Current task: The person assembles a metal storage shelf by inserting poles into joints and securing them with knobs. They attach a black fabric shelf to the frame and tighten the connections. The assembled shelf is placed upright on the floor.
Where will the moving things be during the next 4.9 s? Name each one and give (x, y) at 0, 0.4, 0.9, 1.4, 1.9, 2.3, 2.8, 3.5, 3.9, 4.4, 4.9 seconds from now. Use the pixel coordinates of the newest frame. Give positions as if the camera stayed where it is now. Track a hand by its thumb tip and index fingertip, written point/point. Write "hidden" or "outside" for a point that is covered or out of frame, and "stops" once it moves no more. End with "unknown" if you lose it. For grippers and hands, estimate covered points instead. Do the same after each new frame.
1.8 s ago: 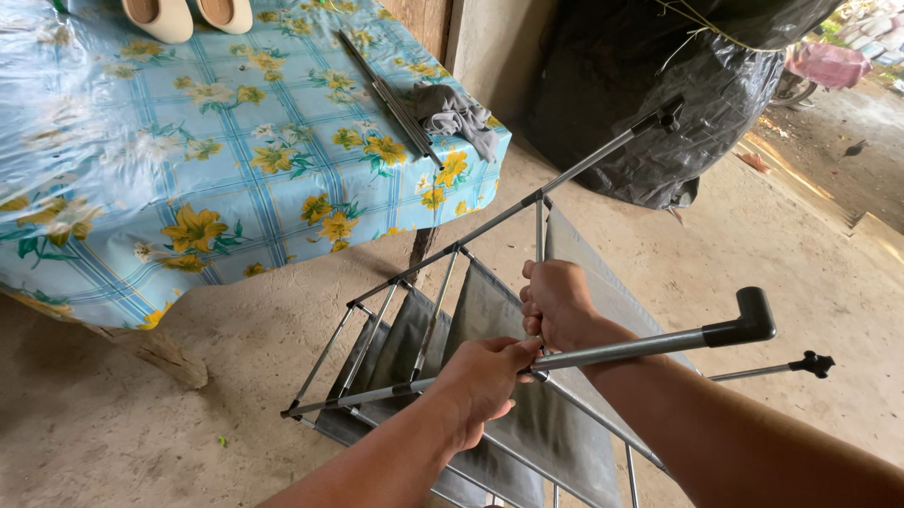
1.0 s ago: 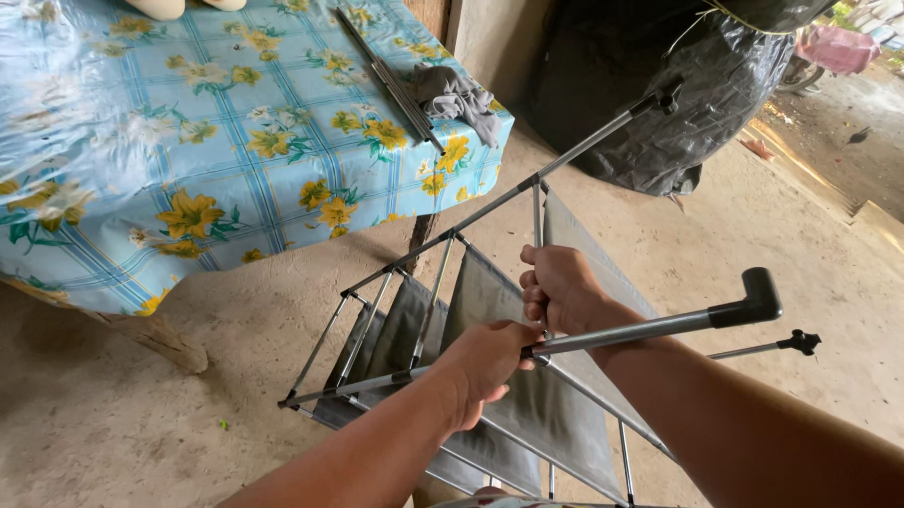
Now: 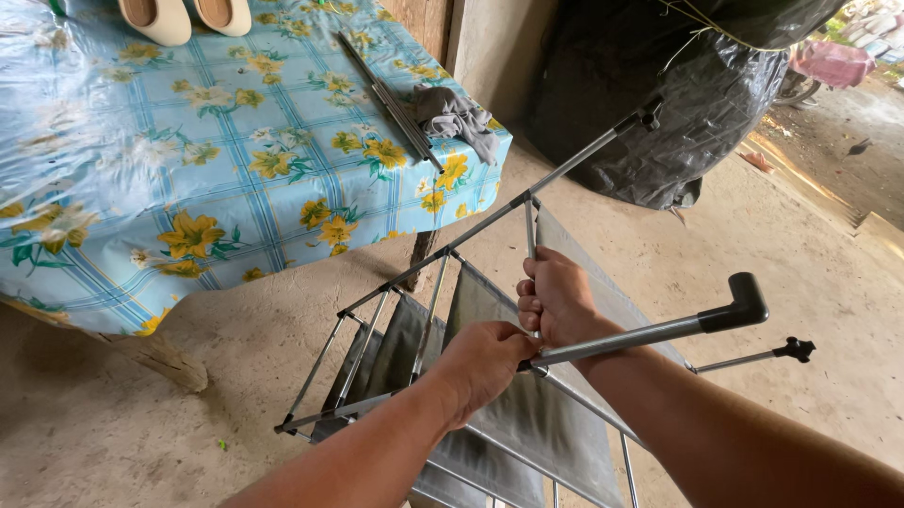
metal rack with fabric shelves: (480, 313) (494, 380) (478, 324) (488, 364) (491, 360) (490, 364) (487, 368) stops
thin metal rod: (533, 275) (545, 283) (522, 286) (523, 292) (527, 304) (521, 311) (524, 319) (525, 322) (529, 320) (537, 322) (531, 324)
left hand: (537, 339)/(537, 360) (517, 339)/(520, 362) (534, 351)/(535, 369) (502, 262)/(497, 274) (509, 201)/(487, 179) (500, 203)/(497, 201) (493, 211)/(485, 212) (485, 214)/(479, 214) stops
right hand: (531, 266)/(523, 250) (547, 276)/(541, 258) (525, 279)/(517, 268) (522, 287)/(516, 277) (520, 310)/(520, 295) (516, 318)/(510, 317) (524, 315)/(503, 320) (530, 327)/(512, 327) (525, 331)/(521, 345) (543, 319)/(525, 333) (536, 332)/(515, 339)

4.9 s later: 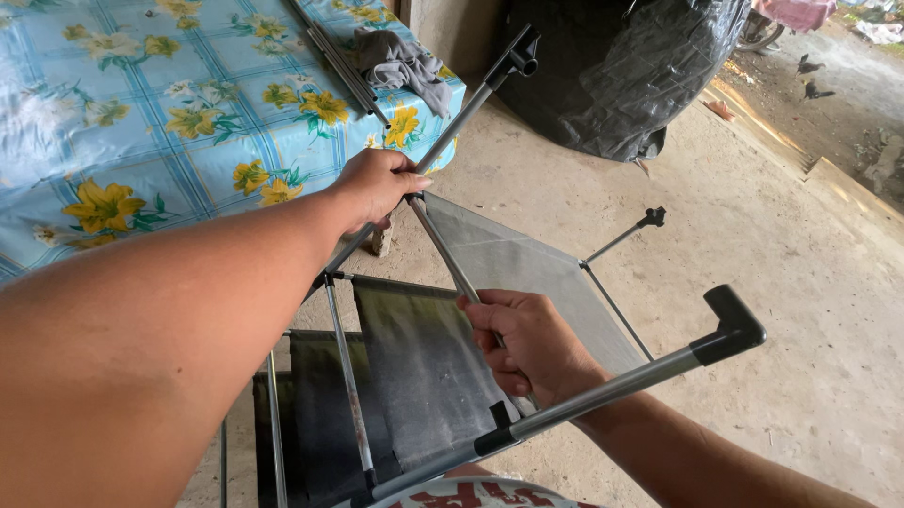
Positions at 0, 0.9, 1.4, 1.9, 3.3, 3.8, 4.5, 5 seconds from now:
metal rack with fabric shelves: (435, 350) (424, 353) (416, 354) (417, 353) (404, 346) (396, 342) (392, 328) (407, 311)
thin metal rod: (475, 301) (463, 305) (450, 308) (453, 308) (435, 328) (435, 319) (450, 298) (469, 281)
left hand: (427, 181)/(422, 183) (415, 182)/(408, 183) (406, 182)/(401, 183) (403, 183)/(399, 185) (386, 178)/(380, 183) (380, 174)/(372, 174) (384, 147)/(376, 145) (382, 132)/(373, 140)
right hand: (479, 309)/(459, 316) (467, 295)/(442, 311) (454, 305)/(433, 316) (452, 319)/(449, 341) (446, 334)/(442, 356) (445, 318)/(428, 350) (449, 299)/(439, 316) (473, 281)/(464, 303)

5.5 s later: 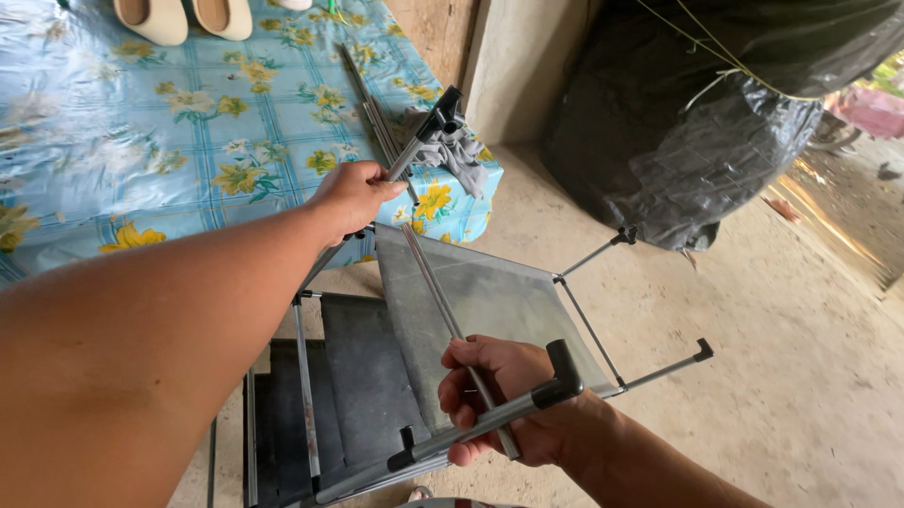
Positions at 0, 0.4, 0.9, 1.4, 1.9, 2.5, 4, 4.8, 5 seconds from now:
metal rack with fabric shelves: (403, 353) (410, 351) (392, 334) (367, 330) (357, 336) (354, 332) (362, 321) (349, 323) (350, 322)
thin metal rod: (460, 341) (478, 333) (428, 283) (376, 272) (361, 272) (386, 247) (375, 240) (399, 214) (398, 209)
left hand: (403, 187)/(390, 193) (390, 175)/(374, 193) (378, 166)/(364, 185) (365, 164)/(353, 181) (346, 170)/(334, 190) (331, 184)/(323, 202) (329, 194)/(322, 204) stops
right hand: (462, 339)/(454, 364) (472, 330)/(466, 355) (450, 298)/(439, 319) (420, 300)/(404, 310) (395, 292)/(387, 304) (414, 305)/(408, 289) (407, 302)/(398, 302) (417, 246)/(413, 255) (416, 242)/(418, 258)

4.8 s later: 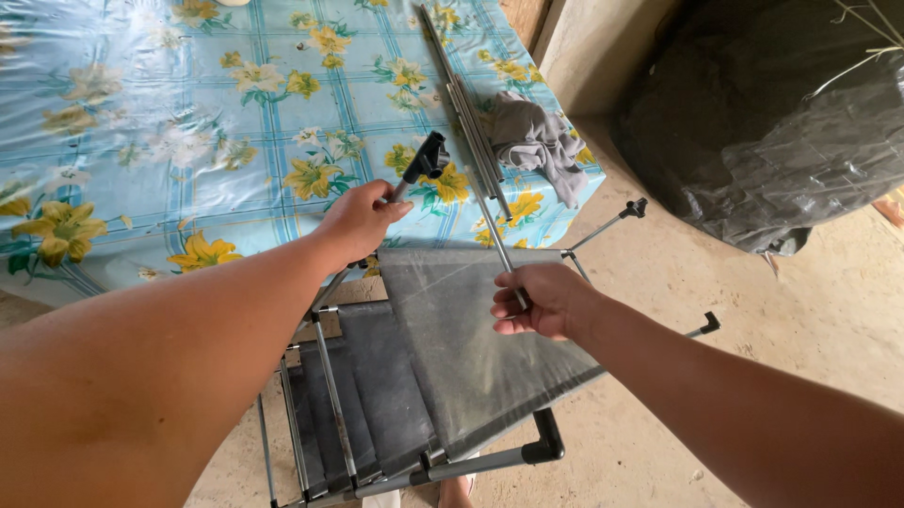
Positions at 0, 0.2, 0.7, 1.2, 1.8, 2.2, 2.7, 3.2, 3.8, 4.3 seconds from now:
metal rack with fabric shelves: (424, 360) (425, 359) (428, 358) (426, 356) (428, 347) (426, 349) (427, 356) (452, 388) (500, 420) (542, 468)
thin metal rod: (499, 247) (494, 238) (494, 206) (481, 147) (483, 133) stops
left hand: (409, 205)/(397, 210) (409, 209)/(397, 214) (409, 212)/(397, 219) (410, 214)/(397, 220) (409, 205)/(396, 216) (411, 200)/(395, 214) (417, 192)/(406, 196) (449, 201)/(435, 207) (477, 246)/(469, 212) (488, 372)/(486, 329)
right hand: (505, 275)/(499, 284) (502, 266)/(502, 285) (493, 239)/(496, 246) (502, 204)/(502, 192) (511, 374)/(491, 362) (500, 434)/(466, 400) (479, 486)/(447, 446) (502, 504)/(478, 487) outside outside/(553, 507)

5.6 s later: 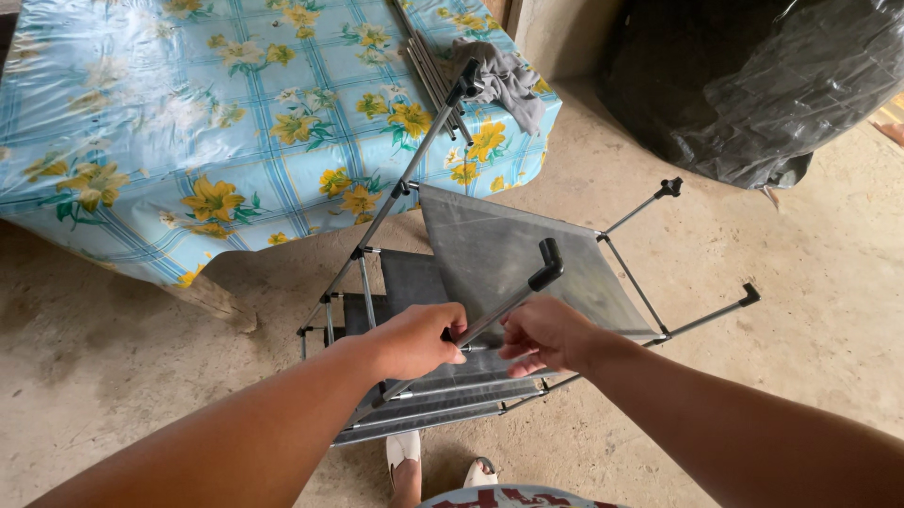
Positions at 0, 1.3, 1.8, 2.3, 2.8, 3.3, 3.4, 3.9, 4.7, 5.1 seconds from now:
left hand: (463, 358)/(456, 341) (503, 354)/(506, 339) (503, 349)/(503, 338) (520, 361)/(517, 354) (502, 336)/(514, 321) (490, 345)/(495, 335) (487, 347)/(493, 331) (460, 333)/(470, 299) (473, 337)/(484, 312) (494, 343)/(499, 343)
right hand: (507, 328)/(502, 327) (546, 323)/(529, 322) (549, 322)/(529, 322) (563, 330)/(543, 334) (555, 313)/(529, 314) (539, 326)/(519, 319) (539, 325)/(514, 324) (499, 320)/(493, 323) (506, 318)/(494, 324) (546, 321)/(528, 318)

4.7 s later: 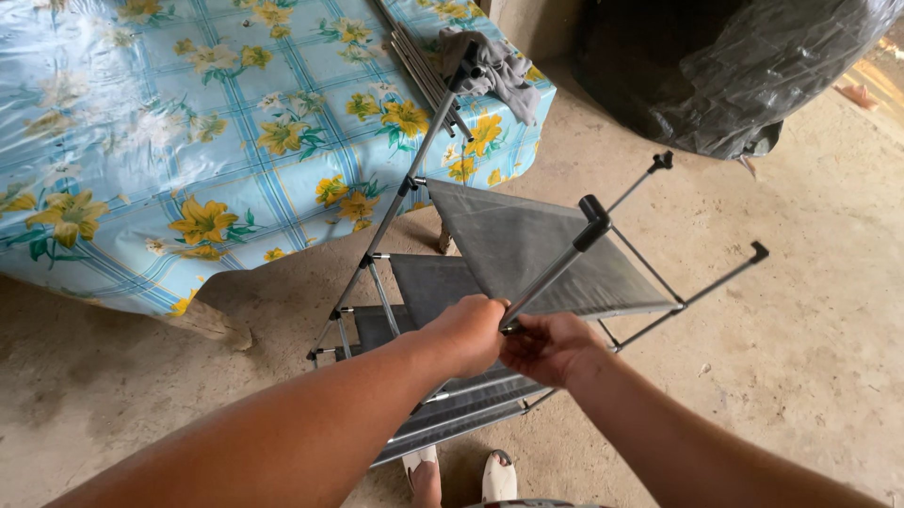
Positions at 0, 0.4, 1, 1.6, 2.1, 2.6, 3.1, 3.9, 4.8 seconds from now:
left hand: (497, 340)/(503, 313) (521, 346)/(523, 344) (533, 355)/(536, 343) (498, 350)/(517, 319) (485, 361)/(513, 343) (488, 378)/(509, 375) (481, 381)/(502, 373) (498, 387)/(483, 340) (498, 375)/(473, 354)
right hand: (522, 315)/(510, 321) (561, 313)/(542, 311) (582, 302)/(575, 295) (558, 308)/(539, 312) (542, 329)/(533, 343) (552, 337)/(532, 348) (546, 344)/(541, 362) (505, 308)/(498, 306) (510, 265)/(486, 278)

